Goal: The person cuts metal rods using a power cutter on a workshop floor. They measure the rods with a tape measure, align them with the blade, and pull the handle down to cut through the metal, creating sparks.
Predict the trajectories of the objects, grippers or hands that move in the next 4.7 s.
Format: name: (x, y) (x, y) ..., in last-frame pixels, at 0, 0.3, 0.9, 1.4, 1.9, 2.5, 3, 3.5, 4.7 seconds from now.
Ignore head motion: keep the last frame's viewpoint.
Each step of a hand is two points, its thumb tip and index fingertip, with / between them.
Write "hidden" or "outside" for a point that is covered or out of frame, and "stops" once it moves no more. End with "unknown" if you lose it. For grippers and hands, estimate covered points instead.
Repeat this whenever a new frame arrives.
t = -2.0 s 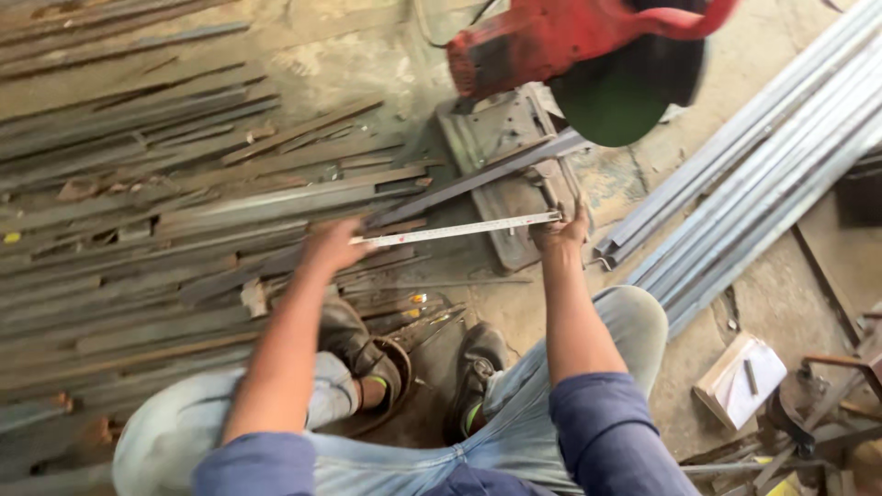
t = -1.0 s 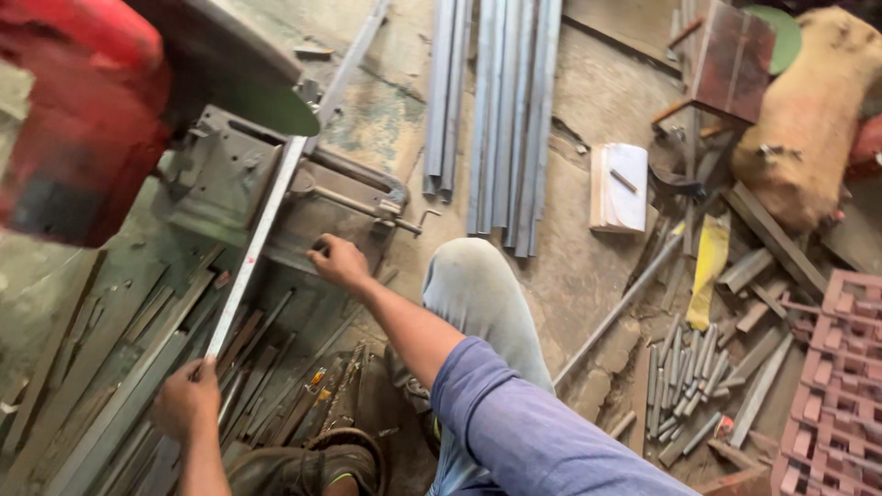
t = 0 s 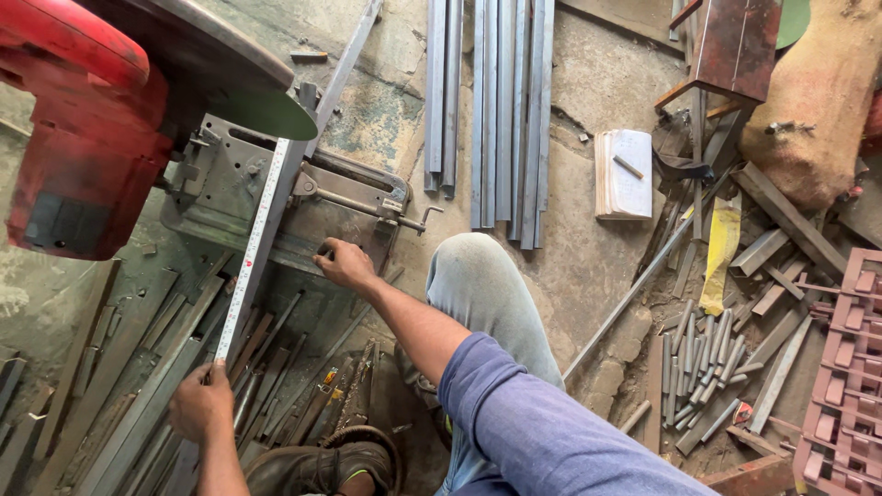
white tape measure: (251, 256) (253, 256) (254, 259) (262, 257) (261, 256) (248, 272) (245, 275) (252, 272) (271, 344)
dark gray metal bar: (262, 259) (262, 259) (262, 259) (262, 259) (262, 259) (262, 259) (262, 259) (262, 259) (266, 287)
small white chalk piece: (322, 254) (324, 255) (329, 256) (327, 253) (342, 249) (287, 298) (230, 349) (212, 362) (315, 252)
left hand: (220, 362)/(211, 367) (220, 361)/(210, 366) (227, 362)/(219, 367) (231, 360)/(222, 365) (232, 367)/(220, 374) (228, 371)/(219, 378) (231, 372)/(223, 381) (227, 379)/(232, 377) (280, 335)/(247, 336)
right hand: (314, 259)/(321, 253) (314, 258)/(321, 253) (319, 260)/(327, 255) (318, 258)/(324, 253) (348, 249)/(353, 239) (307, 274)/(304, 268) (257, 332)/(254, 327) (248, 342)/(247, 338) (332, 279)/(336, 292)

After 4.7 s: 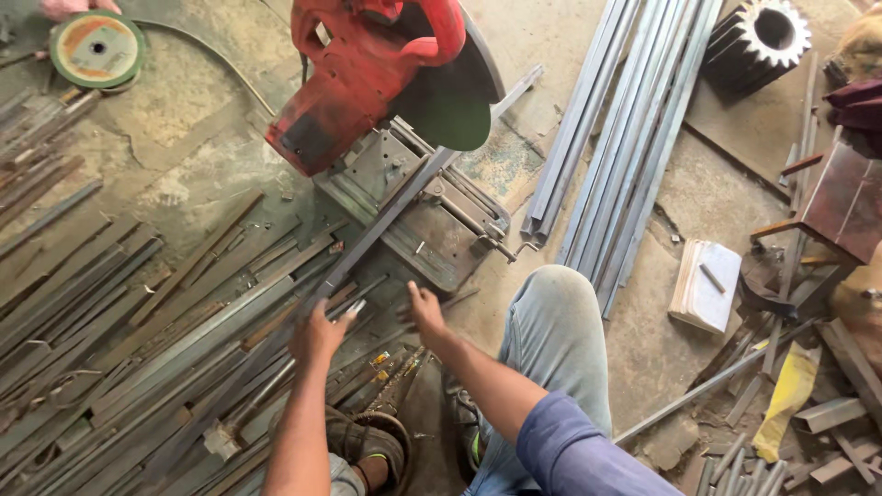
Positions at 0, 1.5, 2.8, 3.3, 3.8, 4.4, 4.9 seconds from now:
white tape measure: (350, 314) (451, 271) stops
dark gray metal bar: (345, 269) (352, 266) (356, 218) (349, 227) (352, 233) (349, 242) (349, 243)
red chop saw: (379, 85) (359, 90) (368, 137) (363, 133) (393, 124) (394, 126) (403, 123)
left hand: (352, 312)/(324, 301) (324, 308)/(307, 284) (300, 312)/(279, 303) (296, 322)/(273, 312) (290, 326)/(271, 315) (291, 326)/(275, 325) (292, 323)/(278, 320)
right hand: (411, 283)/(407, 295) (371, 14)/outside (395, 127)/(386, 97) (397, 133)/(398, 96) (433, 136)/(419, 96) (453, 144)/(433, 71) (462, 147)/(439, 72)

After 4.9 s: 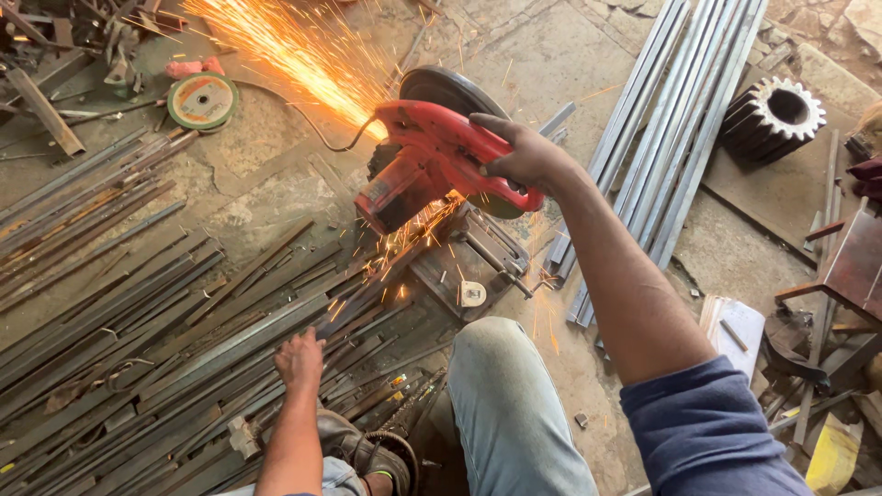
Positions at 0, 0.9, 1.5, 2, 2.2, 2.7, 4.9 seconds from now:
dark gray metal bar: (383, 276) (382, 277) (384, 281) (383, 281) (382, 279) (380, 279) (396, 239)
left hand: (323, 340)/(311, 335) (325, 337)/(313, 333) (322, 336)/(315, 333) (325, 336)/(316, 331) (325, 336)/(317, 333) (322, 336)/(313, 332) (351, 304)/(336, 282)
right hand: (489, 175)/(474, 116) (500, 185)/(483, 123) (506, 193)/(487, 130) (505, 192)/(485, 129) (506, 193)/(487, 132) (509, 197)/(489, 135) unknown

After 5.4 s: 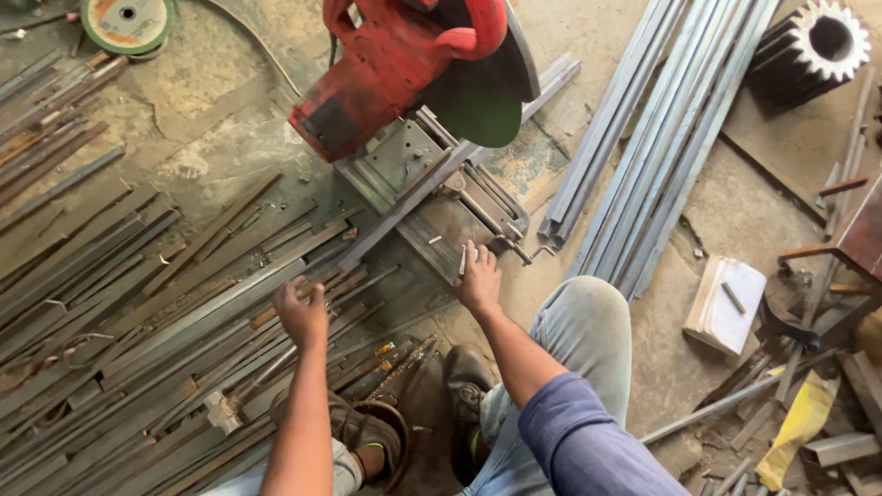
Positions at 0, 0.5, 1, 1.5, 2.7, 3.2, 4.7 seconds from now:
white tape measure: (466, 259) (418, 294) (403, 305) (423, 259) (398, 220) (403, 216) (414, 225)
dark gray metal bar: (407, 205) (407, 205) (407, 205) (407, 205) (407, 205) (407, 205) (432, 197)
left hand: (322, 287)/(307, 283) (415, 320)/(427, 280) (406, 298)/(392, 292) (341, 295)/(327, 285) (332, 282)/(328, 283) (335, 277)/(325, 281) (349, 293)/(344, 298)
right hand: (458, 283)/(470, 245) (417, 299)/(415, 278) (410, 301)/(406, 296) (532, 199)/(520, 200) (547, 193)/(532, 200) (510, 193)/(508, 195) (420, 213)/(419, 216)

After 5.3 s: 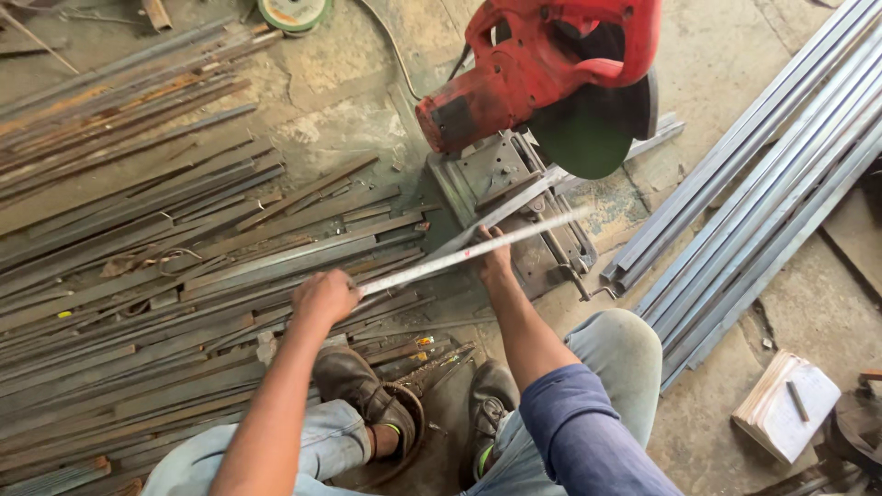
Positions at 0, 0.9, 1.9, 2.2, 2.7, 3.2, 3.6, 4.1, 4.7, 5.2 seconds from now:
white tape measure: (462, 256) (434, 350) (435, 381) (439, 378) (449, 365) (458, 367) (451, 362) (438, 343) (437, 360) (439, 382)
dark gray metal bar: (493, 218) (469, 430) (436, 421) (442, 418) (460, 409) (457, 425) (424, 395) (341, 324) (308, 412) (365, 479)
small white chalk piece: (500, 242) (500, 242) (500, 242) (500, 242) (500, 242) (500, 242) (500, 242) (483, 242) (416, 277) (422, 414)
left hand: (363, 293)/(354, 290) (217, 448)/(207, 435) (256, 443)/(238, 443) (260, 444)/(241, 440) (261, 439)/(248, 433) (270, 441)/(255, 434) (303, 427)/(282, 417) (312, 399)/(295, 397) (319, 407)/(302, 409) (297, 433)/(279, 432)
right hand: (481, 224)/(481, 226) (458, 369)/(450, 347) (453, 366)/(451, 356) (456, 364)/(454, 353) (462, 365)/(458, 355) (445, 360)/(444, 345) (470, 251)/(487, 234) (489, 255)/(491, 239) (431, 275)/(430, 269) (440, 410)/(438, 403)

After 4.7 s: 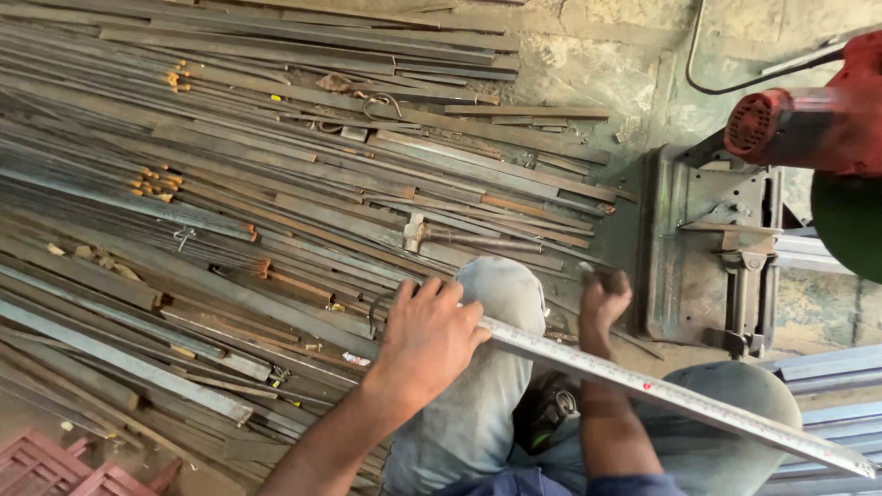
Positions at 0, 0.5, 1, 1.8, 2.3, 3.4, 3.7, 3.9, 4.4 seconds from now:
white tape measure: (642, 384) (628, 405) (636, 417) (642, 412) (648, 412) outside outside (740, 492) (681, 433)
dark gray metal bar: (661, 401) (643, 422) (648, 434) (653, 428) (661, 432) (640, 437) (626, 446) (615, 390) hidden
small white chalk piece: (586, 267) (538, 403) (515, 428) (530, 398) (533, 401) hidden hidden hidden hidden
left hand: (487, 337)/(469, 326) (460, 346)/(442, 332) (459, 357)/(443, 338) (469, 347)/(450, 329) (472, 348)/(453, 329) outside/(659, 446) outside (623, 421)/(638, 359) (596, 263)/(590, 222)
right hand: (594, 274)/(598, 268) (546, 404)/(546, 397) (519, 409)/(524, 395) (530, 383)/(539, 384) (531, 383)/(536, 383) outside/(544, 468) outside outside/(723, 486) (690, 435)/(705, 442)

